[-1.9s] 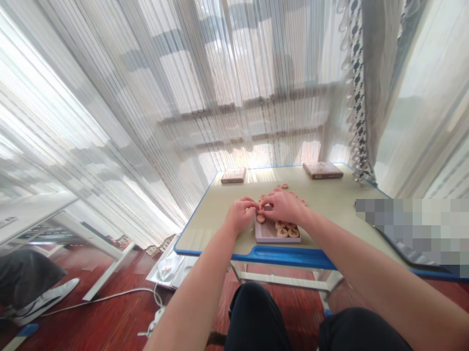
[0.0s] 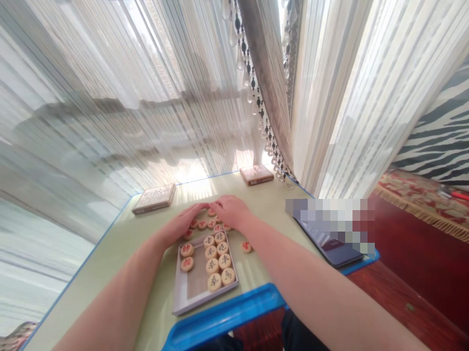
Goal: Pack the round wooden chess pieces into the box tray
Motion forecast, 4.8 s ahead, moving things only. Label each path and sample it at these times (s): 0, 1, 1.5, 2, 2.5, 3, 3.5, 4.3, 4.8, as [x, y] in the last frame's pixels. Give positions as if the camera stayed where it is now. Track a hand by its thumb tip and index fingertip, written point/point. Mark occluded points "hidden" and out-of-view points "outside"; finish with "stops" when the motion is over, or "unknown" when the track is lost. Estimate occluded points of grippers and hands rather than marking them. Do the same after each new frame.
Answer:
left hand: [203, 206]/[211, 206] [199, 207]/[210, 212] [197, 205]/[209, 211] [198, 205]/[209, 213] stops
right hand: [209, 204]/[213, 209] [220, 209]/[216, 211] [218, 207]/[218, 210] [216, 213]/[216, 210] stops

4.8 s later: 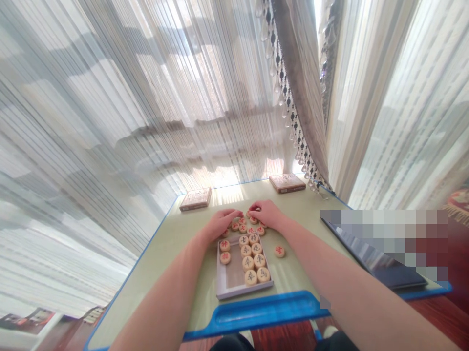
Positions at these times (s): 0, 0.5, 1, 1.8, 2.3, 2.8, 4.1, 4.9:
round wooden chess piece with red character: hidden [227, 232] [226, 228] [225, 222] [225, 220] [224, 222] [221, 219] [221, 233]
round wooden chess piece with red character: [261, 230] [261, 230] [261, 230] [261, 230] [261, 230] [257, 228] [263, 226] [225, 262]
left hand: [239, 213]/[243, 215] [225, 232]/[232, 217] [234, 226]/[237, 221] [221, 219]/[231, 217] [226, 224]/[230, 221] [228, 224]/[229, 221] [223, 218]/[227, 215] [223, 246]/[228, 240]
right hand: [250, 213]/[249, 212] [257, 219]/[256, 211] [261, 222]/[255, 211] [260, 214]/[255, 214] [260, 214]/[254, 214] [258, 222]/[249, 223] [263, 232]/[260, 226] [227, 267]/[228, 257]

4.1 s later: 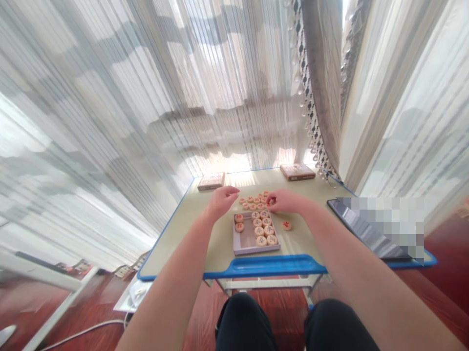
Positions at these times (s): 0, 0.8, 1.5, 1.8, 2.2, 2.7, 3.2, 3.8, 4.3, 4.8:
round wooden chess piece with red character: [234, 194] [235, 205] [235, 215] stops
round wooden chess piece with red character: [270, 203] [238, 225] stops
left hand: [237, 193]/[240, 191] [236, 215]/[240, 212] [227, 217]/[238, 211] [229, 217]/[238, 211] [233, 218]/[240, 212] [232, 217]/[240, 212] [229, 215]/[238, 214] [250, 198]/[251, 195] [256, 197]/[257, 197] [252, 202]/[260, 202]
right hand: [270, 208]/[267, 204] [240, 229]/[240, 223] [242, 227]/[242, 229] [241, 228]/[242, 226] [241, 227]/[243, 225] [254, 200]/[253, 199] [258, 198]/[253, 201] [261, 199]/[261, 197] [268, 200]/[265, 200] [261, 203]/[264, 203]

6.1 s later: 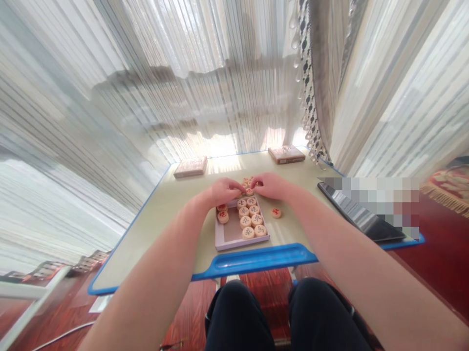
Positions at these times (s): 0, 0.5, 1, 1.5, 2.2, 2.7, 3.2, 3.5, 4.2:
round wooden chess piece with red character: [249, 192] [249, 192] [245, 185] [236, 183] [225, 228] [240, 207] [226, 229] [221, 232] [221, 229]
left hand: [240, 194]/[245, 193] [240, 194]/[245, 193] [224, 178]/[231, 177] [205, 208]/[212, 203] [216, 232]/[220, 225] [214, 228]/[218, 223] [212, 226]/[217, 224] [212, 228]/[217, 227] [213, 228]/[219, 229]
right hand: [255, 191]/[251, 191] [249, 195]/[248, 192] [249, 189]/[249, 187] [238, 193]/[237, 186] [228, 235]/[230, 228] [239, 212]/[240, 204] [228, 237]/[228, 233] [225, 235]/[226, 235] [228, 233]/[224, 237]

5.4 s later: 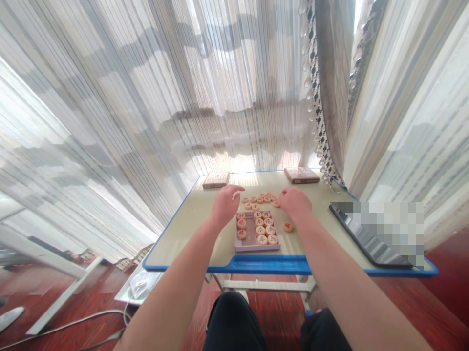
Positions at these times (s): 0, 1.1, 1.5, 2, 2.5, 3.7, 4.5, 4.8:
left hand: [238, 195]/[246, 190] [245, 187]/[251, 195] [247, 187]/[253, 198] [248, 188]/[254, 201] [252, 191]/[256, 205] [245, 203]/[250, 190] [252, 205]/[251, 194] [253, 201]/[251, 192]
right hand: [284, 194]/[282, 196] [276, 198]/[272, 196] [273, 198]/[270, 196] [271, 199]/[270, 198] [269, 201]/[265, 201] [282, 216]/[280, 214] [253, 205]/[252, 210] [258, 201]/[256, 203]

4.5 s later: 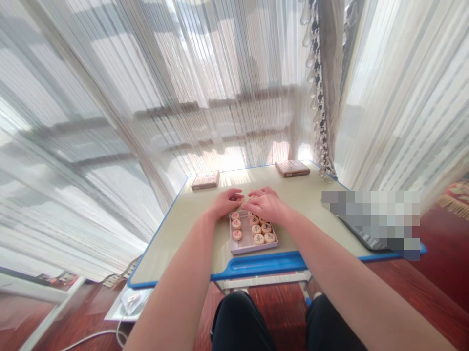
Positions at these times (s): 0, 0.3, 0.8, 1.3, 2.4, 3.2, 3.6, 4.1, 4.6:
round wooden chess piece with red character: [245, 206] [247, 205] [247, 201] [248, 202] [238, 217] [238, 231] stops
left hand: [245, 204]/[243, 192] [246, 200]/[242, 190] [249, 202]/[248, 188] [250, 203]/[250, 190] [228, 221]/[232, 217] [230, 234]/[238, 234] [228, 234]/[237, 232] [226, 233]/[235, 232] [225, 232]/[233, 231]
right hand: [246, 204]/[245, 209] [250, 199]/[248, 202] [248, 197]/[245, 194] [249, 200]/[246, 196] [244, 218]/[243, 213] [240, 238]/[240, 234] [239, 238]/[238, 234] [240, 238]/[239, 232] [241, 237]/[235, 227]

